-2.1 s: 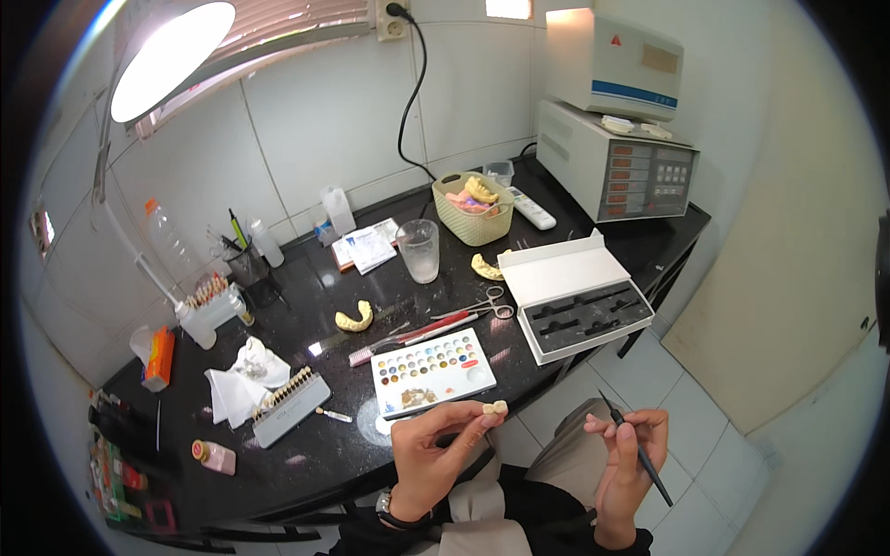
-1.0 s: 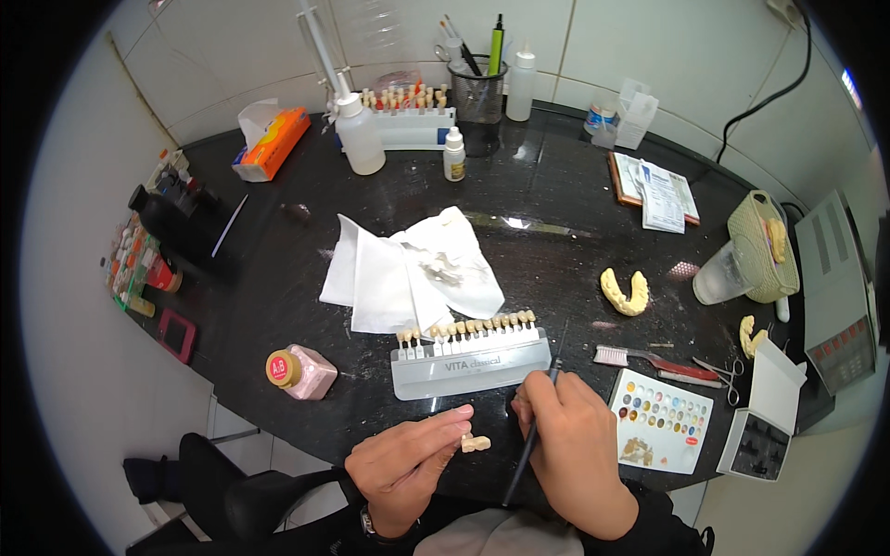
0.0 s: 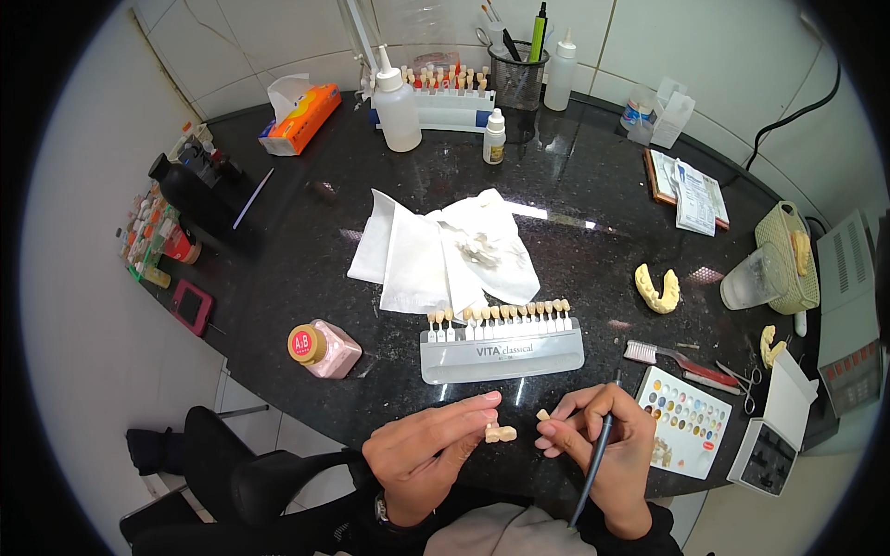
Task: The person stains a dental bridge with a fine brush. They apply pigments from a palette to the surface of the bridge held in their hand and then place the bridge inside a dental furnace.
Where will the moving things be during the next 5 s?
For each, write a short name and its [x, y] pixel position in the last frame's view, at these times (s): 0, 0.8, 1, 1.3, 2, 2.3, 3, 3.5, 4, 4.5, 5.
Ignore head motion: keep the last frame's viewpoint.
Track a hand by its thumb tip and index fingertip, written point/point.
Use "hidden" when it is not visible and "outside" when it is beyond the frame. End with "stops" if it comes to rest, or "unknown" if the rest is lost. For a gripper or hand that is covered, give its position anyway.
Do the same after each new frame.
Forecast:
ivory dental bridge: [501, 434] [465, 427] [473, 426] [481, 423] [482, 419] [492, 421] [501, 438] [505, 432] [502, 439] [494, 440] [489, 434]
fine black brush: [597, 453] [584, 446] [579, 445] [596, 442] [594, 473] [591, 469] [588, 463] [584, 464] [561, 464] [550, 463] [594, 416]
single tooth shade tab: [549, 420] [536, 422] [544, 424] [564, 428] [568, 443] [569, 438] [558, 446] [556, 446] [546, 439] stops
left hand: [488, 421]/[482, 410] [466, 419]/[451, 403] [467, 417]/[456, 402] [472, 414]/[464, 403] [469, 414]/[464, 400] [477, 417]/[472, 405] [482, 422]/[482, 413] [488, 422]/[484, 410] [484, 425]/[483, 416] [478, 425]/[476, 416] [478, 424]/[473, 414]
right hand: [552, 425]/[588, 433] [548, 425]/[578, 433] [558, 432]/[571, 424] [574, 437]/[589, 428] [596, 464]/[600, 456] [607, 466]/[596, 454] [596, 473]/[591, 454] [593, 474]/[579, 461] [577, 466]/[562, 448] [548, 466]/[546, 457] [619, 413]/[614, 383]

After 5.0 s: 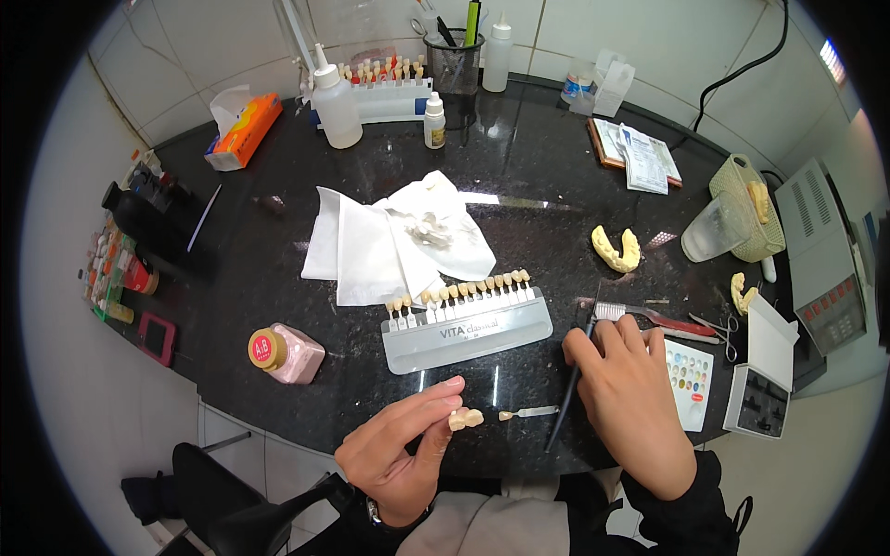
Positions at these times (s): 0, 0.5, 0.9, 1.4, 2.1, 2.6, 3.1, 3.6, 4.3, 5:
ivory dental bridge: [466, 418] [465, 421] [467, 422] [470, 425] [490, 444] [488, 437] [496, 439] [462, 416] stops
fine black brush: [572, 385] [581, 369] stops
single tooth shade tab: [530, 411] [525, 401] [521, 393] [539, 405] [503, 386] [496, 386] [494, 385] [533, 398] [468, 454] [497, 440]
left hand: [452, 409]/[445, 399] [450, 410]/[445, 400] [451, 412]/[444, 401] [452, 415]/[446, 401] [476, 430]/[473, 415] [475, 427]/[472, 411] [479, 429]/[479, 411] [452, 410]/[447, 391] [437, 403]/[433, 392] [443, 406]/[432, 393]
right hand: [598, 379]/[586, 348] [528, 426]/[521, 406] [527, 403]/[530, 386] [529, 411]/[535, 406] [501, 399]/[495, 384] [504, 398]/[503, 389] [499, 403]/[504, 395] [529, 413]/[530, 416] [477, 470]/[488, 477] [508, 455]/[505, 468]

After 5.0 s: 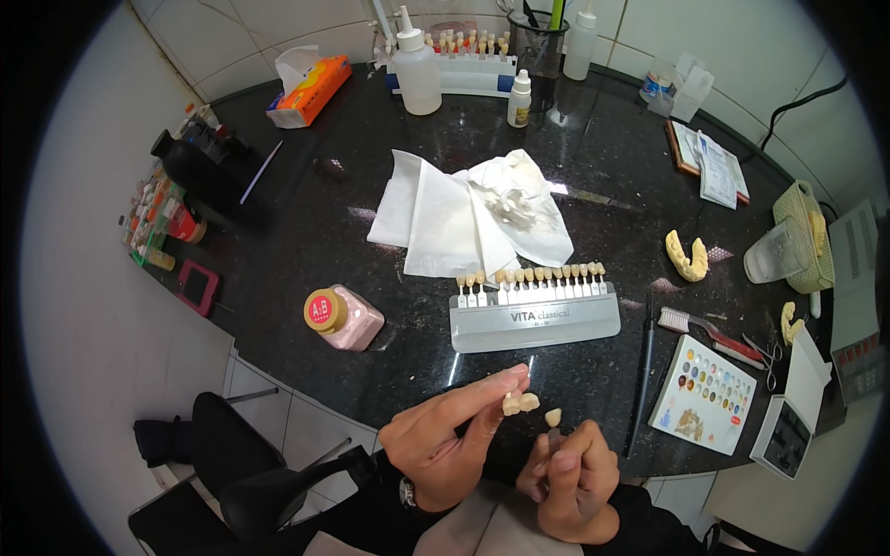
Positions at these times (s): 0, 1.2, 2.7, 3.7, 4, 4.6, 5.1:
ivory dental bridge: [521, 403] [522, 409] [520, 399] [584, 430] [590, 432] [595, 438] [596, 438]
fine black brush: [641, 382] [641, 382] [641, 320] [669, 487] [656, 490] [646, 499] [645, 495]
single tooth shade tab: [555, 434] [550, 419] [574, 377] stops
left hand: [508, 391]/[498, 376] [506, 395]/[505, 373] [511, 393]/[506, 381] [582, 430]/[574, 412] [595, 432]/[579, 412] [579, 419]/[587, 403] [580, 420]/[586, 403]
right hand: [566, 451]/[554, 463] [559, 439]/[556, 450] [634, 370]/[639, 344] [646, 490]/[656, 464] [625, 496]/[636, 469] [614, 500]/[649, 481] [612, 499]/[645, 479]

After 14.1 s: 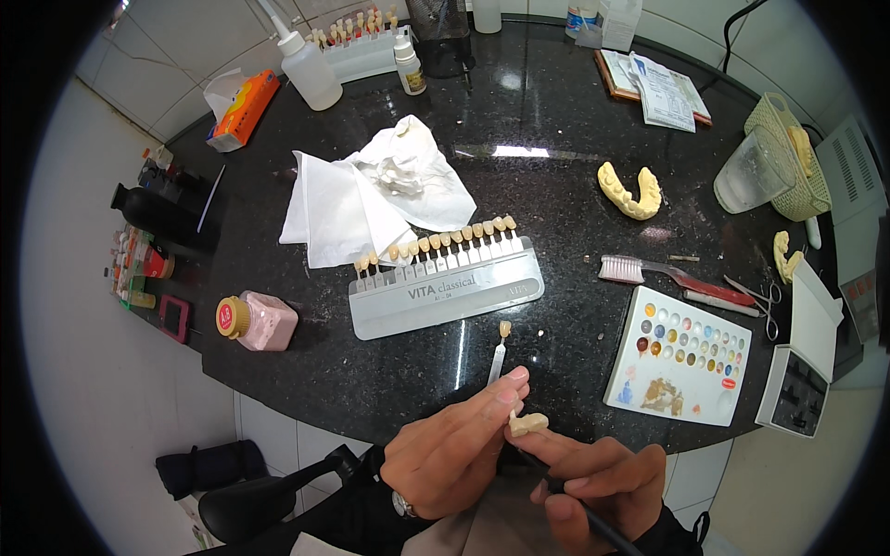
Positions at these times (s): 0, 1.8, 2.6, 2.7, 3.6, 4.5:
fine black brush: [581, 509] [591, 507] [586, 506] [584, 505] [597, 504] [599, 504]

